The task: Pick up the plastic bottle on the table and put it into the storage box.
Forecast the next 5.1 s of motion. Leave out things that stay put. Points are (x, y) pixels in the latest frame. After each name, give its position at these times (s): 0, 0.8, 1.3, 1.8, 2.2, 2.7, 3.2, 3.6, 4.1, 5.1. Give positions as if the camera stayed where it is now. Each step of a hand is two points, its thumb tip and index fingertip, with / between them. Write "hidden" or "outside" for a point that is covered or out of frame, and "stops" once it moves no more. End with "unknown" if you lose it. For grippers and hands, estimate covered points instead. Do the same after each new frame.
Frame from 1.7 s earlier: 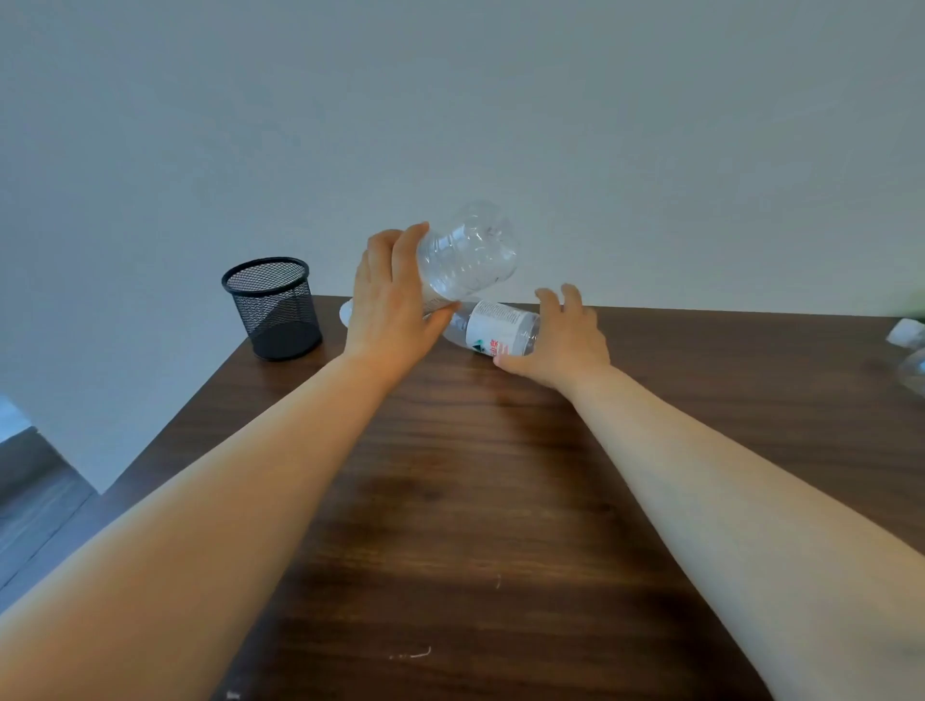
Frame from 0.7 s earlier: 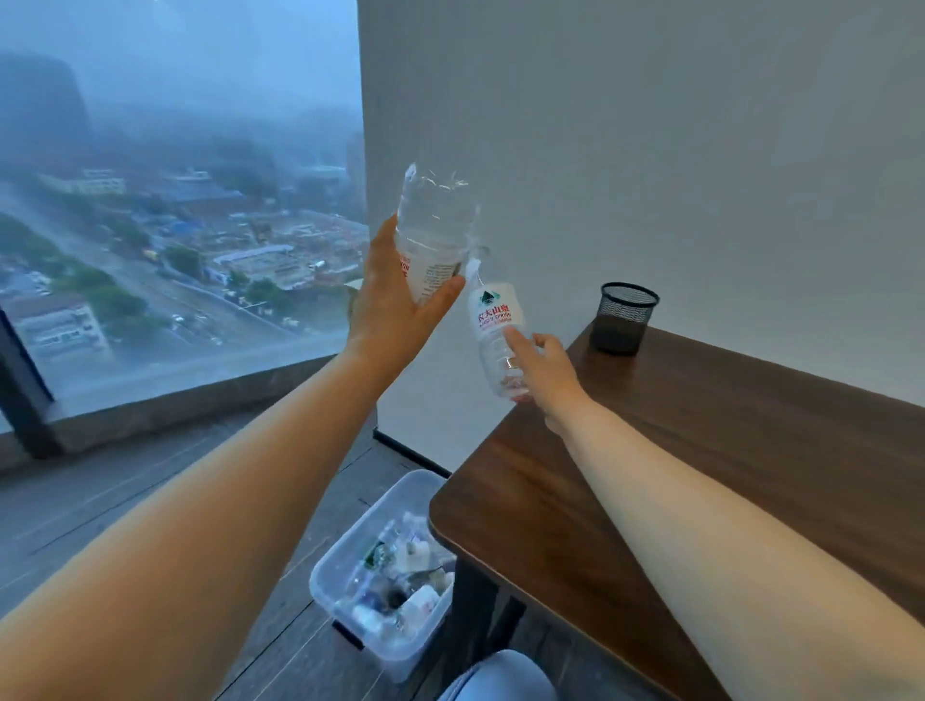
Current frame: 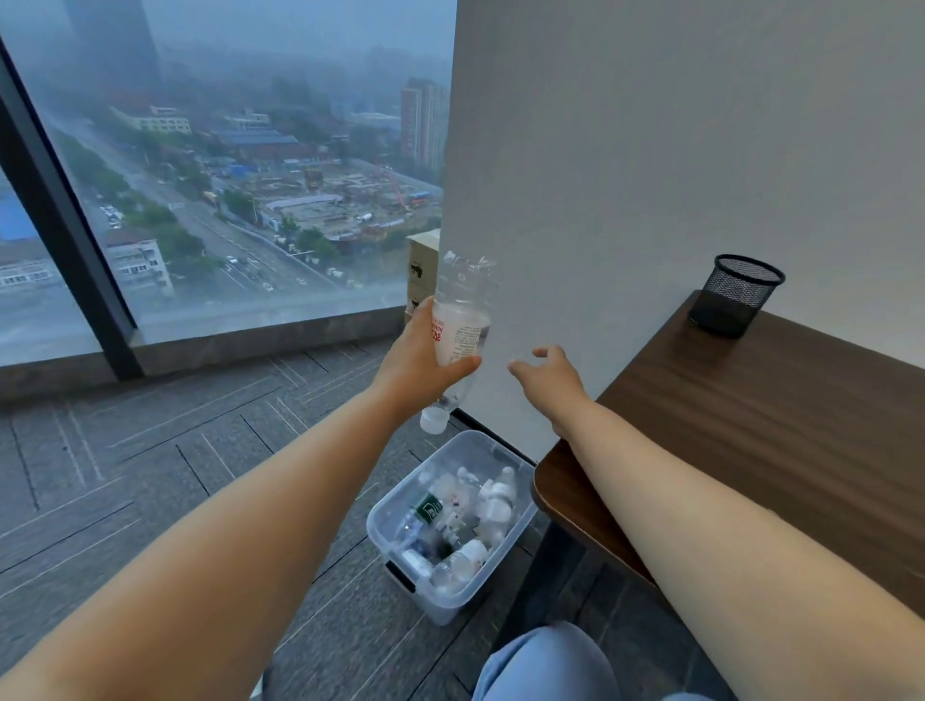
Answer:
cylindrical bottle with gray cap and white label: hidden hidden hidden outside outside outside outside outside outside (697, 294)
clear water bottle with red and white label: outside outside outside outside outside outside outside outside outside (735, 331)
left hand: (478, 354)/(441, 293) (446, 394)/(430, 362) (534, 346)/(541, 349) outside outside outside outside outside outside (774, 301)/(741, 212)
right hand: (511, 358)/(532, 351) (522, 356)/(537, 343) (601, 354)/(585, 347) outside outside unknown

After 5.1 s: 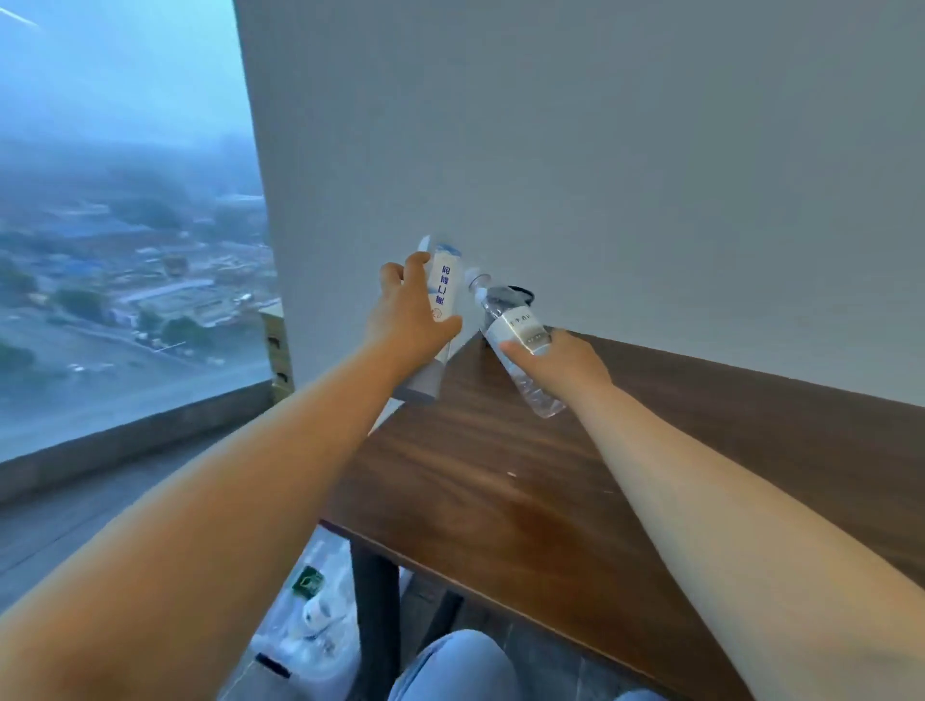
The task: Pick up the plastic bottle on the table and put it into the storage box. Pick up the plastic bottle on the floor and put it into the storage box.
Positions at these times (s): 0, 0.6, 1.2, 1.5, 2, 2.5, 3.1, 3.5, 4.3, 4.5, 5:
cylindrical bottle with gray cap and white label: (432, 318) (199, 417) (256, 466) (277, 468) hidden hidden hidden hidden hidden hidden hidden
clear water bottle with red and white label: (520, 344) (353, 422) (367, 527) stops
left hand: (458, 314)/(424, 255) (212, 406)/(173, 360) (267, 450)/(242, 421) (282, 453)/(266, 418) (217, 444)/(228, 448) (83, 536)/(102, 543) outside unknown
right hand: (504, 337)/(538, 351) (294, 382)/(336, 397) (301, 397)/(337, 395) (304, 397)/(337, 396) (287, 421)/(284, 424) (172, 510)/(164, 520) outside outside unknown

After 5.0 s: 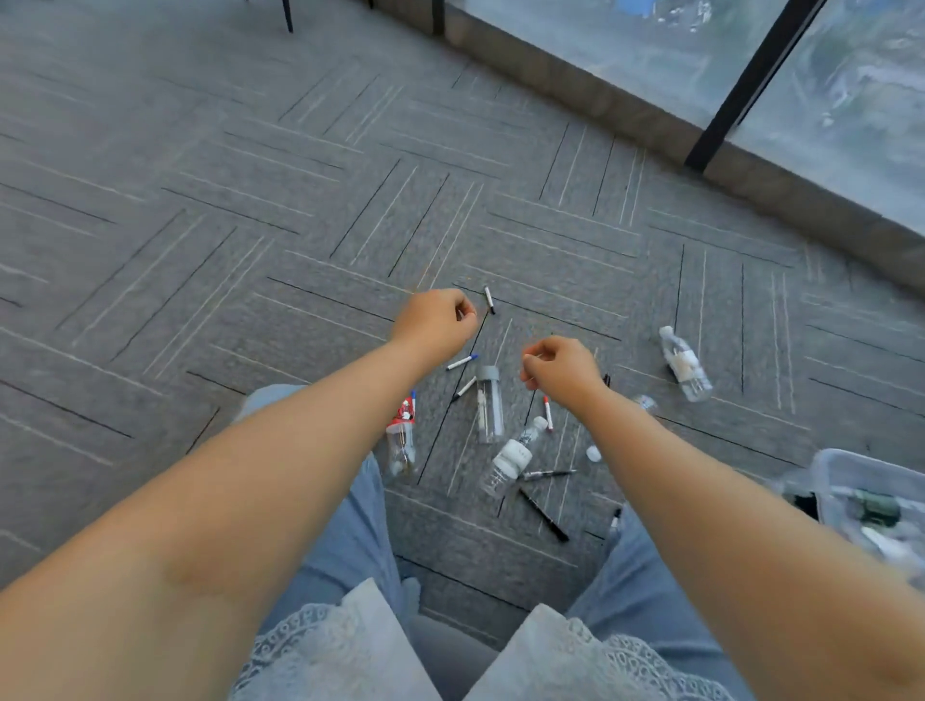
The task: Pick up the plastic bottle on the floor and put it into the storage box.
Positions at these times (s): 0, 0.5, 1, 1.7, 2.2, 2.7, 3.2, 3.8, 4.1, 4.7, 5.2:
clear water bottle with white label: (513, 458) (513, 458) (513, 449) (529, 425) (494, 389) (525, 366) (679, 381) outside stops
red-label bottle with yellow cap: (400, 422) (400, 422) (400, 422) (400, 422) (399, 415) (419, 367) (610, 317) (793, 399) (809, 433) outside (924, 526)
left hand: (467, 311)/(468, 318) (461, 344)/(461, 351) (445, 368)/(450, 371) (443, 394)/(440, 390) (427, 423)/(420, 423) (446, 397)/(442, 377) (630, 362)/(592, 315) (817, 443)/(783, 384) (825, 472)/(804, 412) (813, 439)/(795, 407) (746, 421)/(741, 413)
right hand: (530, 356)/(523, 358) (524, 377)/(516, 377) (501, 444)/(528, 450) (520, 414)/(545, 431) (491, 388)/(509, 389) (522, 364)/(539, 363) (689, 375)/(698, 382) outside (885, 468)/(853, 474) outside (800, 453)/(795, 457)

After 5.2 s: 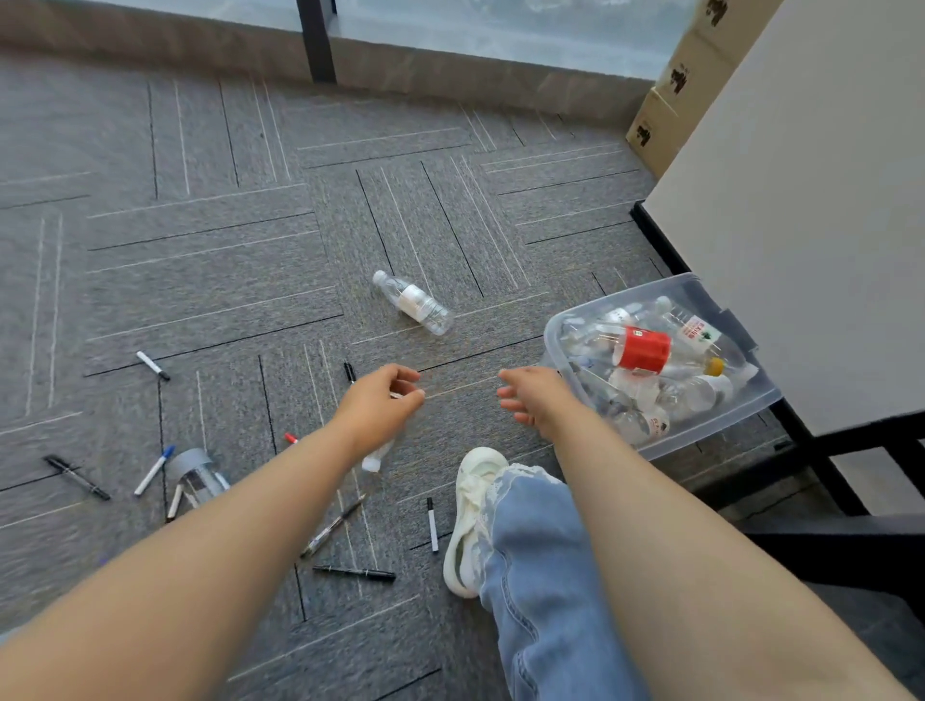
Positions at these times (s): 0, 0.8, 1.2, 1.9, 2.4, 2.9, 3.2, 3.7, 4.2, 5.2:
clear water bottle with white label: (379, 448) (379, 448) (388, 412) (321, 367) (304, 356) (401, 322) (567, 313) (712, 323) (683, 325) (683, 325)
clear cylindrical bottle with gray cap: (205, 484) (205, 484) (205, 484) (213, 500) (211, 484) (277, 364) (444, 305) (535, 316) (592, 378) (731, 320)
left hand: (421, 387)/(418, 374) (185, 458)/(188, 458) (204, 445)/(212, 441) (231, 486)/(230, 472) (244, 487)/(234, 469) (297, 372)/(245, 360) (463, 320)/(421, 298) (577, 339)/(532, 297) (590, 420)/(593, 345) (523, 352)/(513, 337)
right hand: (502, 372)/(502, 378) (337, 430)/(343, 430) (358, 441)/(406, 429) (310, 389)/(331, 378) (293, 377)/(314, 368) (401, 327)/(411, 343) (591, 324)/(577, 346) (745, 334)/(730, 340) (610, 355)/(600, 364) (636, 393)/(624, 396)

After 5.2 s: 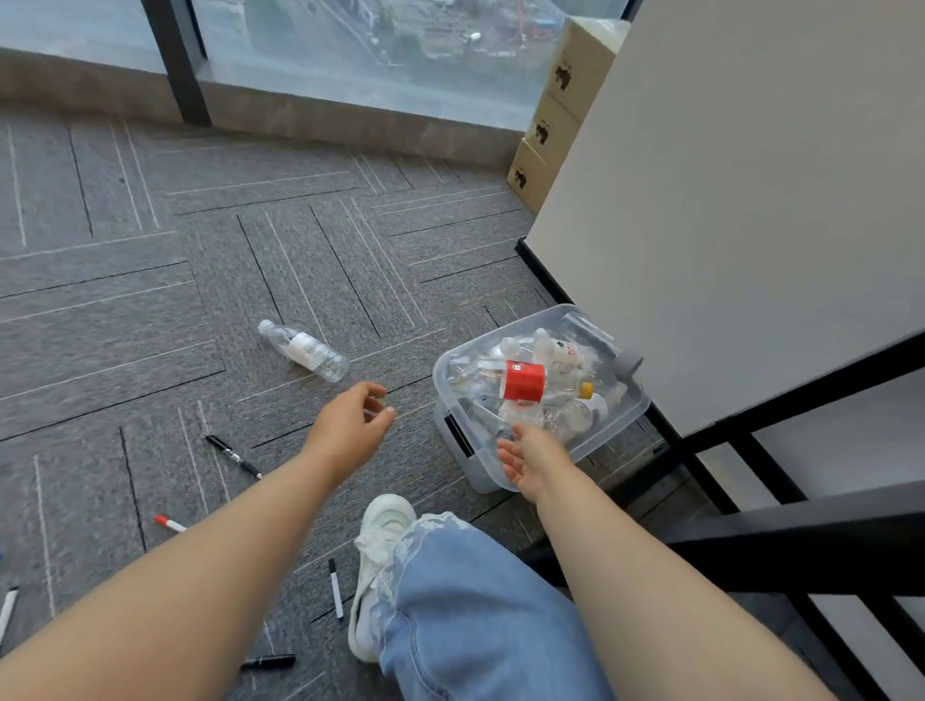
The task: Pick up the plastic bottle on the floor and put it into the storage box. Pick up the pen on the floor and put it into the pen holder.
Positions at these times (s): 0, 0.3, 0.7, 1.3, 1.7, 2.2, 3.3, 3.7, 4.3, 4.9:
clear water bottle with white label: (303, 351) (303, 351) (303, 351) (297, 346) (304, 358) (272, 377) (612, 420) (612, 420) hidden hidden
left hand: (393, 404)/(386, 388) (295, 419)/(300, 419) (173, 422)/(181, 420) (197, 413)/(201, 414) (191, 415)/(197, 416) (207, 369)/(211, 371) (363, 385)/(371, 388) (306, 401)/(311, 408) (73, 599)/(78, 605) (182, 646)/(194, 635)
right hand: (508, 428)/(501, 432) (425, 422)/(420, 429) (321, 396)/(319, 404) (317, 361)/(329, 346) (304, 396)/(335, 373) (310, 363)/(331, 366) (499, 416)/(492, 423) (436, 425)/(429, 428) (235, 549)/(230, 552) (298, 597)/(299, 604)

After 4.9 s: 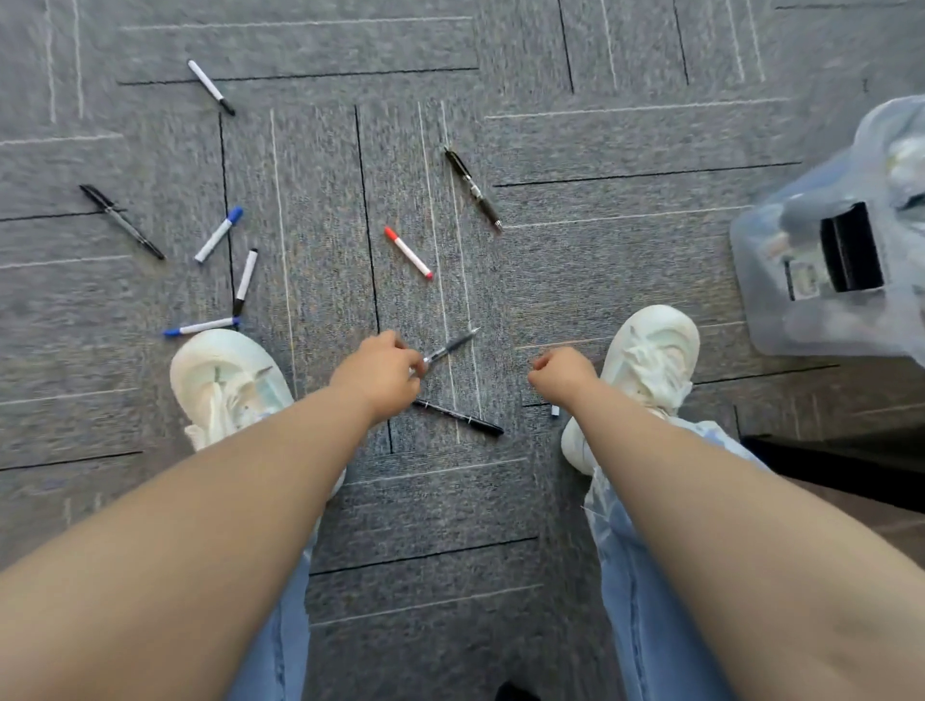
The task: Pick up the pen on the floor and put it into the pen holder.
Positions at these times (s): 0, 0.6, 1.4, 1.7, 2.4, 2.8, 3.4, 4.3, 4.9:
white marker with black cap: (555, 406) (561, 393) (534, 305) (532, 306) (520, 244) (492, 218) (468, 207) hidden hidden
clear pen with gray grip: (441, 353) (436, 355) (450, 391) (449, 405) (404, 274) (424, 271) (386, 249) (180, 311) (215, 319)
black marker pen: (457, 416) (457, 416) (457, 416) (464, 413) (411, 272) (428, 266) (387, 245) (174, 304) (209, 318)
white marker with red cap: (409, 253) (409, 253) (409, 253) (409, 253) (409, 253) (410, 251) (374, 240) (162, 325) (194, 330)
black retractable pen: (473, 188) (473, 188) (473, 188) (473, 188) (473, 188) (467, 177) (459, 181) (293, 271) (263, 257)
left hand: (420, 373)/(426, 367) (412, 347)/(411, 340) (449, 389)/(446, 378) (452, 401)/(451, 387) (390, 271)/(391, 264) (392, 256)/(414, 244) (356, 236)/(365, 232) (164, 327)/(157, 317) (178, 334)/(182, 326)
right hand: (532, 375)/(528, 384) (565, 376)/(577, 350) (534, 286)/(533, 303) (533, 288)/(531, 302) (506, 232)/(504, 241) (499, 217)/(474, 188) (476, 200)/(470, 196) (287, 275)/(296, 274) (252, 263)/(264, 265)

